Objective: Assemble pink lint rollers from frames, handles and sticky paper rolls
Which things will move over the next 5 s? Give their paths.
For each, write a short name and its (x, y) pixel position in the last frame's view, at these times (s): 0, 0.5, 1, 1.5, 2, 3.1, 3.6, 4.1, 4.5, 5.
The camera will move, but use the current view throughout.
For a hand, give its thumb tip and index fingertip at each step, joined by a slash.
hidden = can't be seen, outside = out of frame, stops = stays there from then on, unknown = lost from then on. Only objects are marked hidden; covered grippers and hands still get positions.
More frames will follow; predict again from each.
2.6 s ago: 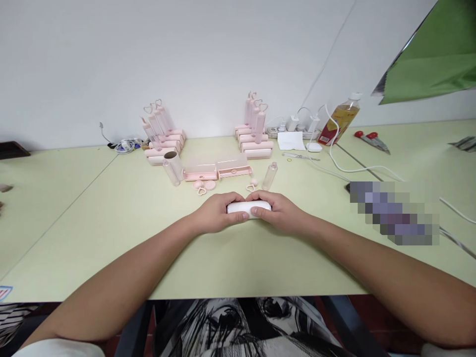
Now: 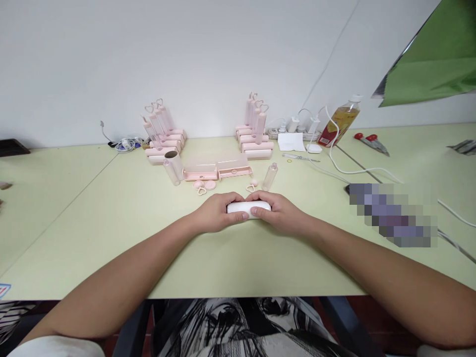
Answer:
white sticky paper roll: (249, 209) (249, 208) (250, 209) (250, 209) (250, 209) (250, 208) (250, 209) (254, 206) (260, 204) (247, 210)
left hand: (250, 216)/(247, 207) (251, 215)/(247, 207) (251, 216)/(247, 207) (251, 216)/(248, 207) (251, 216)/(247, 207) (251, 216)/(247, 206) (251, 216)/(249, 206) (247, 220)/(250, 198) (248, 220)/(254, 194) (250, 222)/(256, 200)
right hand: (252, 209)/(246, 206) (252, 210)/(246, 207) (253, 209)/(247, 205) (253, 210)/(247, 206) (252, 209)/(247, 206) (253, 210)/(247, 206) (253, 209)/(247, 206) (259, 193)/(255, 194) (266, 182)/(261, 190) (257, 202)/(252, 194)

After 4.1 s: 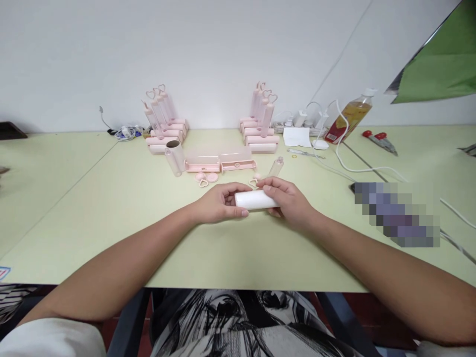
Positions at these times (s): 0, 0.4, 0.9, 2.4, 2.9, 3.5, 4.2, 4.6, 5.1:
white sticky paper roll: (257, 200) (263, 198) (249, 203) (214, 175) (204, 168) (213, 173) (226, 192) (231, 196) (234, 197)
pink roller frame: (238, 166) (238, 166) (238, 166) (238, 166) (235, 168) (237, 205) (236, 214) (239, 213) (242, 214)
left hand: (249, 214)/(253, 192) (250, 214)/(256, 188) (252, 215)/(259, 195) (223, 170)/(213, 155) (215, 161)/(198, 144) (219, 168)/(210, 149) (236, 182)/(233, 177) (241, 188)/(240, 182) (243, 193)/(248, 179)
right hand: (262, 187)/(258, 188) (270, 177)/(264, 184) (261, 196)/(254, 188) (250, 191)/(249, 176) (245, 175)/(244, 167) (249, 182)/(242, 184) (248, 196)/(242, 195) (242, 182)/(255, 195) (249, 172)/(248, 200)

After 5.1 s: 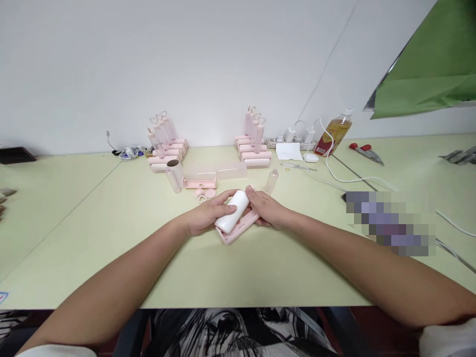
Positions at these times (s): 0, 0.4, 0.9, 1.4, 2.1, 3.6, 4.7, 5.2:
pink roller frame: (239, 227) (238, 223) (230, 220) (233, 214) (232, 216) (230, 213) (234, 210) (234, 210)
left hand: (240, 207)/(245, 193) (238, 203)/(243, 190) (231, 205)/(238, 185) (237, 207)/(246, 198) (242, 214)/(231, 208) (240, 217)/(229, 206) (243, 214)/(235, 203) (243, 215)/(235, 203)
right hand: (245, 186)/(246, 214) (244, 191)/(241, 206) (242, 204)/(238, 213) (245, 195)/(237, 207) (242, 207)/(244, 219) (236, 210)/(248, 217) (235, 207)/(234, 202) (235, 208)/(234, 201)

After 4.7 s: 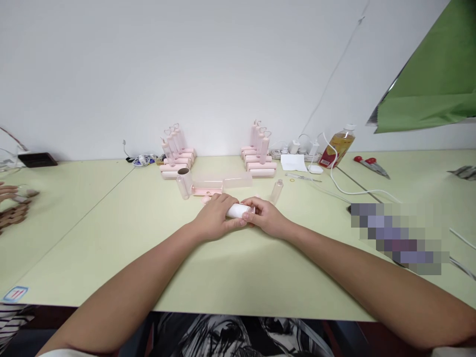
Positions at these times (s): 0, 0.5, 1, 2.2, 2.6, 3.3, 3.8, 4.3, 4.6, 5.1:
white sticky paper roll: (236, 212) (235, 212) (235, 212) (233, 204) (229, 204) hidden hidden hidden hidden (233, 199)
translucent pink handle: (276, 192) (276, 192) (276, 192) (276, 192) (279, 188) (255, 220) (249, 211) (241, 203) (242, 203) (244, 210)
pink heart-loop end cap: (255, 199) (255, 199) (255, 199) (255, 199) (255, 199) hidden hidden (264, 196) (262, 199) (262, 209)
left hand: (249, 222)/(241, 211) (249, 223)/(241, 212) (249, 224)/(243, 208) (240, 212)/(234, 204) (234, 207)/(226, 203) (251, 218)/(252, 201) (245, 213)/(243, 203) (241, 206)/(237, 200) (241, 208)/(239, 201) (245, 216)/(243, 207)
right hand: (241, 215)/(240, 210) (241, 216)/(240, 209) (242, 215)/(241, 204) (258, 199)/(256, 192) (271, 188)/(276, 181) (251, 212)/(254, 222) (257, 206)/(254, 207) (256, 196)/(262, 198) (261, 192)/(265, 199) (257, 196)/(261, 213)

